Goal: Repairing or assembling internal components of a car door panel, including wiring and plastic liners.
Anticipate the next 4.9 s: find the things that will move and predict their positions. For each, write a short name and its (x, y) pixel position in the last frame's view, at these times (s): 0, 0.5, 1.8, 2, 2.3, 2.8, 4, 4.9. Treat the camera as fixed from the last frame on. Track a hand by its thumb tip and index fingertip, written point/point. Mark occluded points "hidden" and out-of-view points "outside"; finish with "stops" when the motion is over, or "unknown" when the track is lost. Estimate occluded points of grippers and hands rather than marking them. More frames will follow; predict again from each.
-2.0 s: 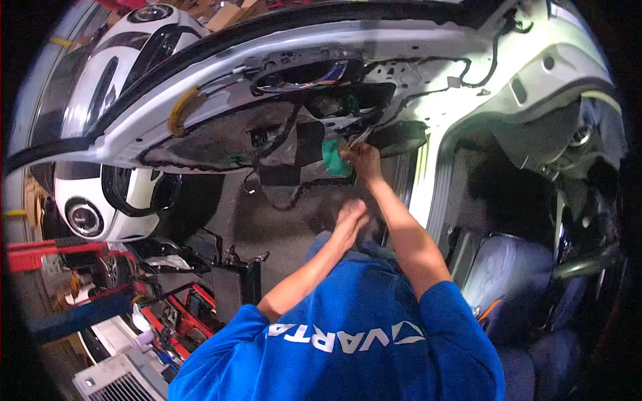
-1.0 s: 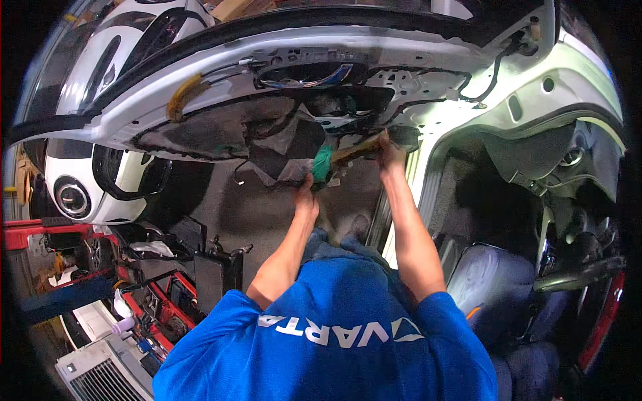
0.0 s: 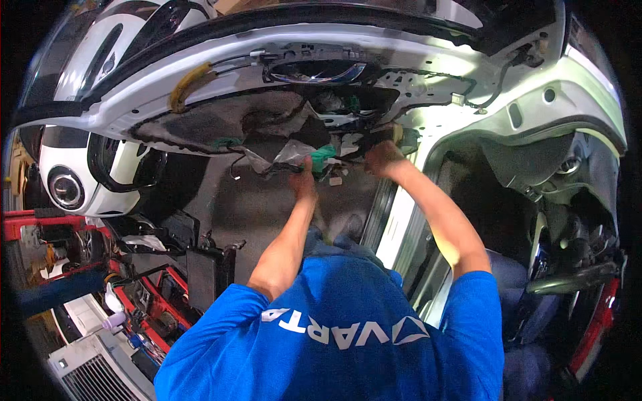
translucent plastic door liner with green tape: (276, 138) (276, 139) (280, 136) (264, 127) (265, 127) (259, 140) (256, 133) (247, 141)
yellow-sleeved wiring harness with white connectors: (393, 137) (393, 138) (376, 172) stops
left hand: (307, 157)/(303, 159) (305, 162)/(295, 162) (287, 141)/(287, 126) (287, 144)/(288, 133) (284, 154)/(279, 144) (254, 160)/(248, 159) (232, 169)/(222, 166) (237, 180)/(230, 176)
right hand: (368, 170)/(372, 164) (355, 160)/(353, 153) (319, 100)/(337, 97) (308, 86)/(330, 87) (308, 97)/(340, 96) (298, 104)/(299, 103) (306, 123)/(329, 133) (267, 134)/(277, 130)

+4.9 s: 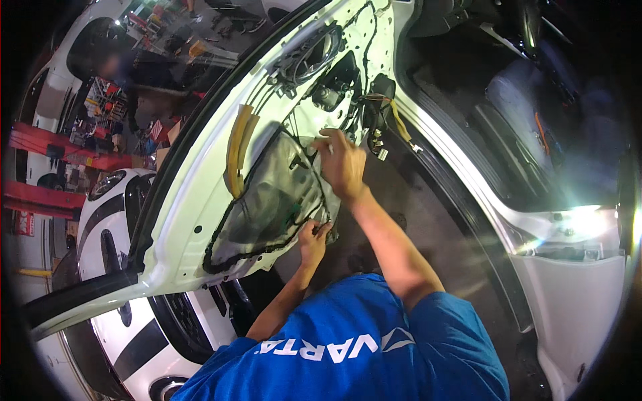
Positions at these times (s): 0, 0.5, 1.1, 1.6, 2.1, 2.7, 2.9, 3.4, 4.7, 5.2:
translucent plastic door liner with green tape: (306, 188) (298, 189) (309, 186) (299, 186) (296, 185) (298, 188) (300, 188) (303, 185) (289, 202) (283, 206)
left hand: (330, 224)/(321, 229) (333, 224)/(322, 232) (335, 224)/(324, 229) (327, 228)/(321, 230) (331, 228)/(320, 228) (338, 230)/(326, 226) (337, 228)/(327, 229) (342, 236)/(330, 225) (290, 259)/(290, 256) (285, 258)/(280, 259)
right hand: (321, 145)/(325, 134) (307, 157)/(300, 127) (320, 143)/(320, 137) (294, 139)/(297, 116) (289, 119)/(291, 116) (301, 161)/(301, 152) (306, 143)/(306, 135) (372, 160)/(373, 158) (347, 157)/(348, 156) (354, 171)/(346, 171)

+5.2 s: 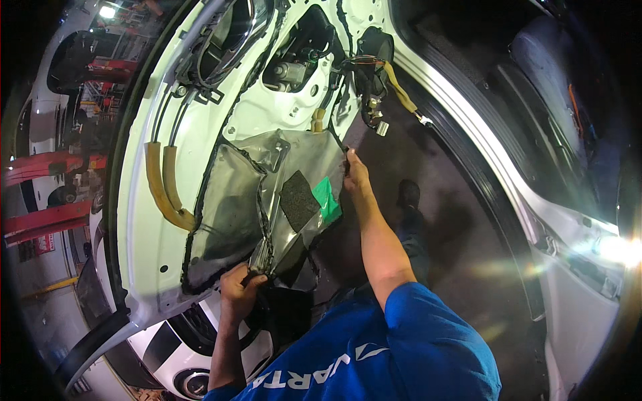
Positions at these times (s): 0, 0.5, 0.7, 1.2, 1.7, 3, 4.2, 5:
translucent plastic door liner with green tape: (273, 195) (272, 196) (273, 195) (275, 192) (285, 163) (277, 168) stops
left hand: (262, 278)/(257, 278) (278, 279)/(275, 276) (281, 280)/(277, 279) (286, 279)/(284, 275) (350, 267)/(353, 250) (315, 281)/(310, 282) (303, 59)/(315, 51) (297, 60)/(299, 50)
right hand: (350, 149)/(340, 149) (350, 141)/(346, 145) (359, 125)/(342, 128) (363, 132)/(355, 134) (314, 165)/(318, 156) (435, 188)/(429, 184) (326, 48)/(319, 57) (346, 49)/(346, 47)

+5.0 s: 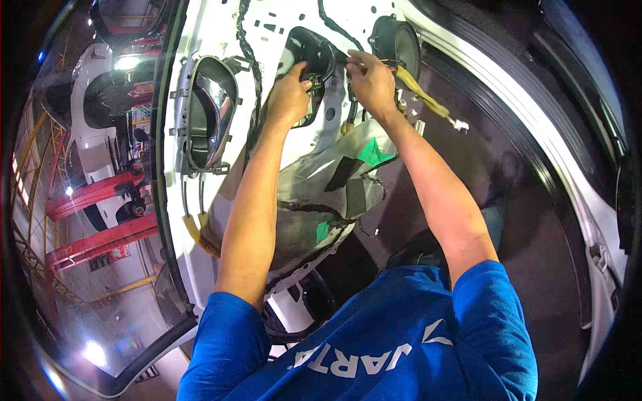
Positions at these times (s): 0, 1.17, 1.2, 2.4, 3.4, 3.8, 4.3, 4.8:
left hand: (306, 85)/(306, 71) (347, 182)/(333, 160) (347, 185)/(333, 164) (379, 239)/(375, 227) (309, 226)/(289, 225) (329, 248)/(307, 239) (340, 199)/(323, 196) (377, 208)/(370, 207)
right hand: (351, 61)/(352, 57) (360, 148)/(345, 134) (358, 150)/(343, 136) (376, 128)/(381, 129) (395, 151)/(388, 157) (431, 147)/(422, 153) (463, 180)/(460, 181) (280, 205)/(275, 179)

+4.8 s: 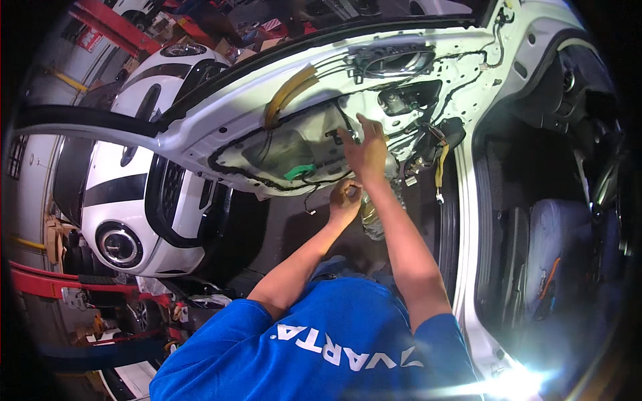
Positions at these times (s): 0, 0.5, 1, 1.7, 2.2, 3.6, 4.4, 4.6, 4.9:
translucent plastic door liner with green tape: (336, 150) (340, 153) (329, 155) (325, 145) (328, 150) (314, 153) (331, 148) (324, 147) (321, 153)
left hand: (362, 192)/(358, 188) (360, 209)/(346, 184) (335, 187)/(333, 174) (351, 198)/(349, 193) (348, 194)/(347, 192) (308, 128)/(302, 131) (316, 114)/(300, 124) (308, 118)/(301, 128) (308, 130)/(305, 139)
right hand: (347, 130)/(362, 116) (353, 182)/(362, 174) (328, 216)/(335, 202) (342, 107)/(351, 100) (338, 123)/(343, 113) (319, 148)/(319, 139) (314, 166)/(313, 151) (340, 145)/(359, 134) (312, 152)/(335, 128)

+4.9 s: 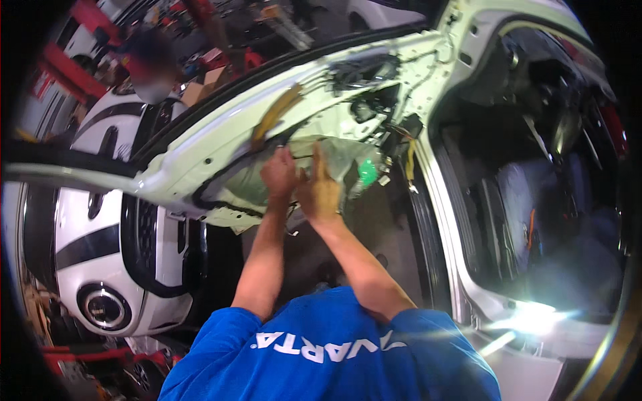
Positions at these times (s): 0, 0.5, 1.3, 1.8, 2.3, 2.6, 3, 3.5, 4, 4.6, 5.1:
translucent plastic door liner with green tape: (301, 170) (284, 173) (301, 169) (306, 165) (323, 160) stops
left hand: (289, 149)/(285, 159) (300, 166)/(296, 168) (289, 165)/(292, 169) (269, 180)/(287, 177) (337, 172)/(338, 177) (367, 108)/(370, 109) (354, 122)/(358, 124) (403, 169)/(404, 171) (407, 169)/(406, 170) (376, 208)/(375, 207) (367, 221)/(367, 219)
right hand: (303, 168)/(323, 141) (294, 135)/(302, 127) (299, 149)/(308, 137) (367, 106)/(360, 108) (362, 110)/(359, 111) (386, 119)/(383, 123) (438, 155)/(437, 155) (422, 148)/(421, 147) (421, 158)/(417, 156) (427, 135)/(427, 135) (423, 117)/(425, 120)

